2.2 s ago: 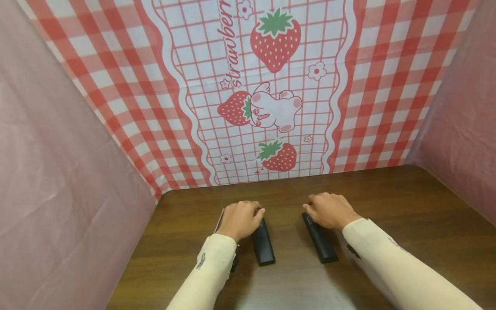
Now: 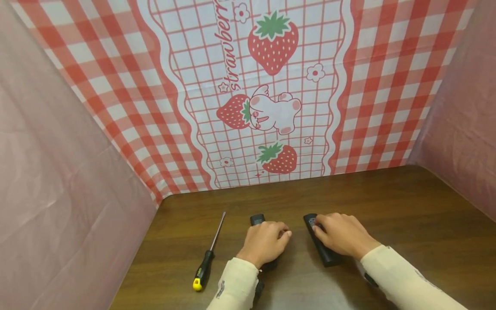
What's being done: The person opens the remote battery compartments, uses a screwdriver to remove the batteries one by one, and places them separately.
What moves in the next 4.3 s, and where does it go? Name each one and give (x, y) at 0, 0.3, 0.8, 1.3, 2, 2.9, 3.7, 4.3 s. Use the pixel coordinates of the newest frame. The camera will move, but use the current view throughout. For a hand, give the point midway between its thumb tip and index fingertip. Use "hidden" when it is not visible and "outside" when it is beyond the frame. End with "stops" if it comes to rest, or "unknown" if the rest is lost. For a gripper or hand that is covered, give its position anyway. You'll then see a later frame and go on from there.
left hand: (294, 230) (297, 231) (305, 238) (307, 237) (312, 245) (312, 251) (315, 251) (317, 253)
right hand: (318, 226) (319, 226) (326, 220) (326, 224) (328, 228) (328, 235) (326, 241) (325, 244)

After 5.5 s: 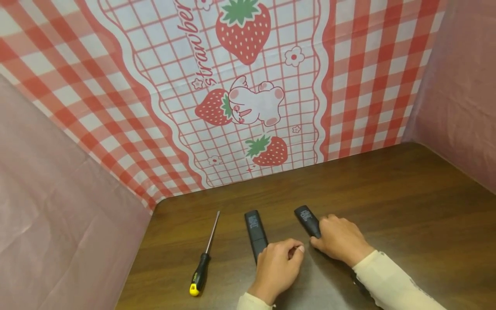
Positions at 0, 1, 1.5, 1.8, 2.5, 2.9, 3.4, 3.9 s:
black remote control: (315, 230) (317, 223) (319, 219) (320, 216) (320, 211) (319, 208) (317, 205) (314, 206)
left hand: (307, 245) (308, 240) (304, 235) (299, 227) (298, 223) (299, 222) (298, 217) (298, 215)
right hand: (322, 237) (324, 229) (325, 224) (326, 222) (325, 216) (324, 211) (321, 204) (318, 206)

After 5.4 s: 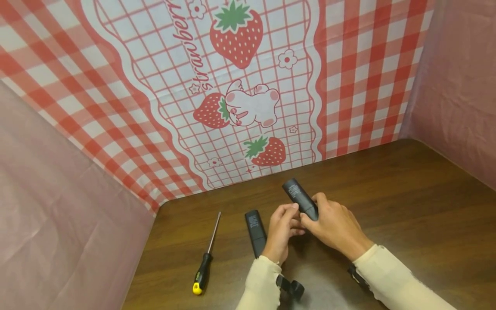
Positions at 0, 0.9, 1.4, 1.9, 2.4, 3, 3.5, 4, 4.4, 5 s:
black remote control: (308, 208) (307, 208) (306, 210) (304, 211) (302, 211) (300, 211) (299, 212) stops
left hand: (302, 206) (305, 198) (305, 195) stops
right hand: (313, 207) (311, 210) (310, 211) (308, 211) (306, 211) (306, 212) (305, 210) (306, 208) (304, 212) (301, 214)

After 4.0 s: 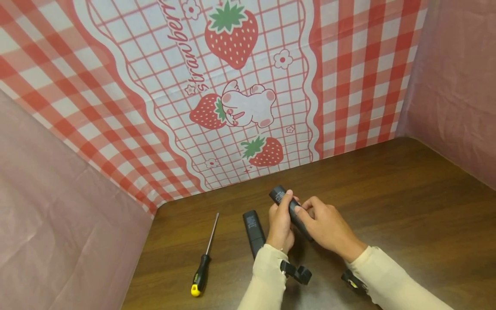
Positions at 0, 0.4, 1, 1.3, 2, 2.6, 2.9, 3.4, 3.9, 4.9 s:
right hand: (303, 208) (301, 212) (298, 214) stops

